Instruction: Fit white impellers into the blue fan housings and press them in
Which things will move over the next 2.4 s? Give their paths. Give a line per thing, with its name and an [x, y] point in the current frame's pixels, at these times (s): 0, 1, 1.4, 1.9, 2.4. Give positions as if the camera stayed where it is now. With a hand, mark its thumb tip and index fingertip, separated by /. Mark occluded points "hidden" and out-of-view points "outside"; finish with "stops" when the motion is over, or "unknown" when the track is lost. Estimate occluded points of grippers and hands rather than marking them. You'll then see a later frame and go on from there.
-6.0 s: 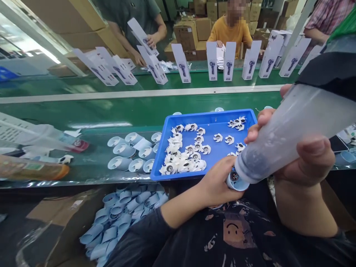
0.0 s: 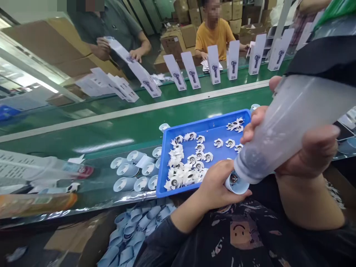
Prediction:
light blue fan housing: [237, 182] [207, 164] [205, 162] [201, 162] [192, 181]
translucent dispenser bottle with taped end: [295, 119] [305, 136] stops
white impeller: hidden [226, 161] [227, 158] [224, 162] [211, 162]
left hand: [254, 193]/[245, 170] [215, 170]/[209, 156] [216, 168]/[209, 153] [212, 166]/[201, 151] [202, 187]/[197, 168]

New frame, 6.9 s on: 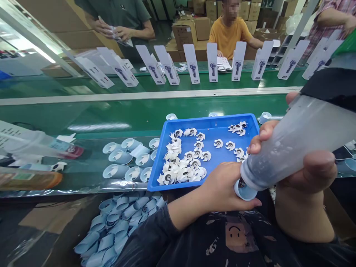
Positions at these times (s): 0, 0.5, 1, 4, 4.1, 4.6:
light blue fan housing: [245, 188] [156, 165] [146, 173] [156, 118] stops
translucent dispenser bottle with taped end: [303, 130] [295, 157] stops
white impeller: [218, 143] [218, 143] [214, 155] hidden hidden hidden
left hand: [264, 206]/[256, 183] [162, 165]/[158, 153] [157, 177]/[147, 158] unknown

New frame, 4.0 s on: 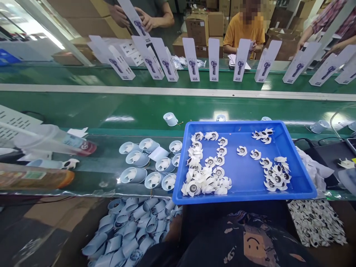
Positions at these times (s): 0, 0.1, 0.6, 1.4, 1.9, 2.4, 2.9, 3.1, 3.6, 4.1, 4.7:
light blue fan housing: hidden hidden hidden [289, 200] [291, 203] [223, 176] [221, 180] [227, 180] [220, 183] [228, 193] [230, 194]
translucent dispenser bottle with taped end: [348, 179] [348, 179] [348, 179] outside outside outside outside outside outside hidden hidden
white impeller: [255, 154] [255, 154] [255, 154] [255, 154] [255, 154] [255, 154] [248, 175] [241, 173] [234, 171] [243, 189] hidden

